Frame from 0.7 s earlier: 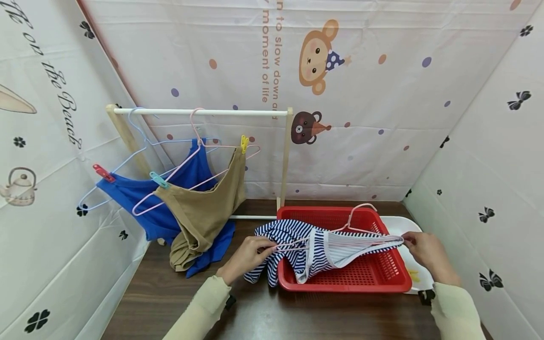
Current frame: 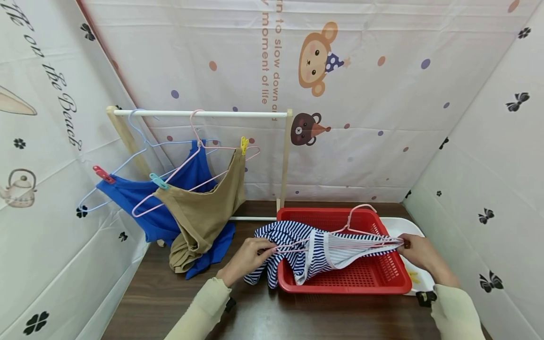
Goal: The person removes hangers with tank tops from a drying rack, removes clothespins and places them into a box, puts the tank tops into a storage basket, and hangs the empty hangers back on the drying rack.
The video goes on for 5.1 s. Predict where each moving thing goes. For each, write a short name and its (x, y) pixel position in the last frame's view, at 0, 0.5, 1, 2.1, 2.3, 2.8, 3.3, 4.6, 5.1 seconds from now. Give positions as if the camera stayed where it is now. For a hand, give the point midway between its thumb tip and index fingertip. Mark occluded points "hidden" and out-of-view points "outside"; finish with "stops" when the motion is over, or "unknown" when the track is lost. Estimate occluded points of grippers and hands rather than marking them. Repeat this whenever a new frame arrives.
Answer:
left hand: (278, 253) (276, 252) (276, 251) (304, 230) (313, 234) (313, 241) (294, 241) (260, 256) (265, 261)
right hand: (403, 249) (397, 245) (391, 241) (391, 243) (392, 244) stops

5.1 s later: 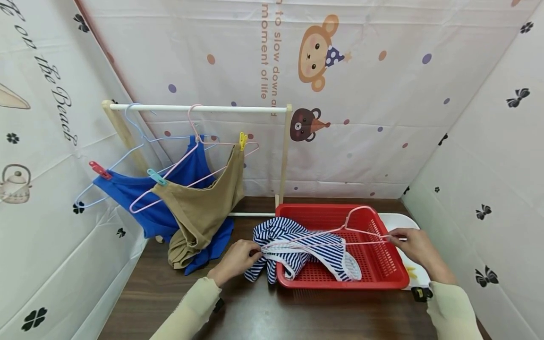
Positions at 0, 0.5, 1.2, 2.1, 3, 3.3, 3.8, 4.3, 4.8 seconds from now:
light pink wire hanger: (342, 234) (339, 233) (336, 234) (329, 231) (306, 216) (293, 207) (269, 194) (240, 180) (208, 170)
left hand: (263, 257) (264, 259) (276, 246) (278, 245) (252, 236) (239, 231) (216, 224) (193, 220) (167, 219)

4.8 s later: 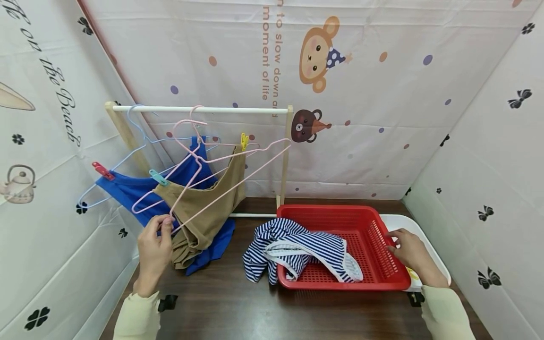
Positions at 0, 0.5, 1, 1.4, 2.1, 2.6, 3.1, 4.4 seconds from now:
light pink wire hanger: (210, 171) (207, 165) (224, 155) (242, 148) (260, 152) stops
left hand: (169, 219) (167, 214) (181, 198) (197, 187) (217, 183) (222, 183) (226, 185) (262, 240)

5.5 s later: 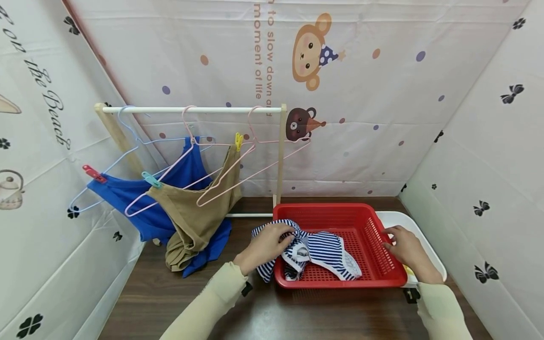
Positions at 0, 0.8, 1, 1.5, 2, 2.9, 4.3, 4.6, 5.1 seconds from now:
navy and white striped tank top: (304, 251) (301, 251) (301, 251) (303, 251) (306, 247) (316, 251) stops
left hand: (296, 236) (265, 232) (266, 238) (270, 240) (282, 221) (310, 226) (220, 196) (182, 183) (138, 179)

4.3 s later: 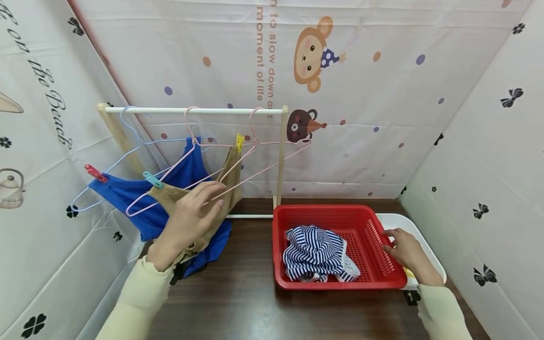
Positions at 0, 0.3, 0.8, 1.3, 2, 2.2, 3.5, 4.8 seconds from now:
pink hanger with clothespins: (193, 158) (193, 158) (193, 158) (194, 158) (195, 159) (197, 158) (193, 169) (195, 197)
khaki tank top: (214, 212) (214, 212) (214, 212) (197, 215) (198, 215) (199, 215) (198, 222) (201, 236)
left hand: (223, 195) (185, 182) (141, 178) (154, 190) (162, 194) (163, 192) (158, 208) (160, 239)

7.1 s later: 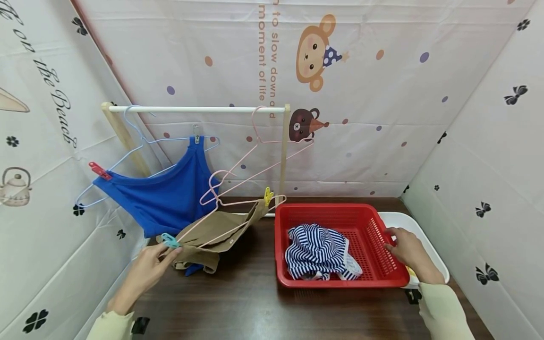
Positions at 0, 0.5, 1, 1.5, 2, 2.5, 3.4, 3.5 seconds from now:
pink hanger with clothespins: (219, 214) (238, 204) (256, 188) (275, 175) (299, 162) (320, 148) (346, 133) (344, 144)
khaki tank top: (215, 235) (226, 235) (239, 234) (259, 228) (279, 219) (297, 213) (322, 204) (320, 209)
left hand: (177, 255) (191, 242) (208, 226) (225, 211) (245, 196) (264, 184) (286, 172) (288, 179)

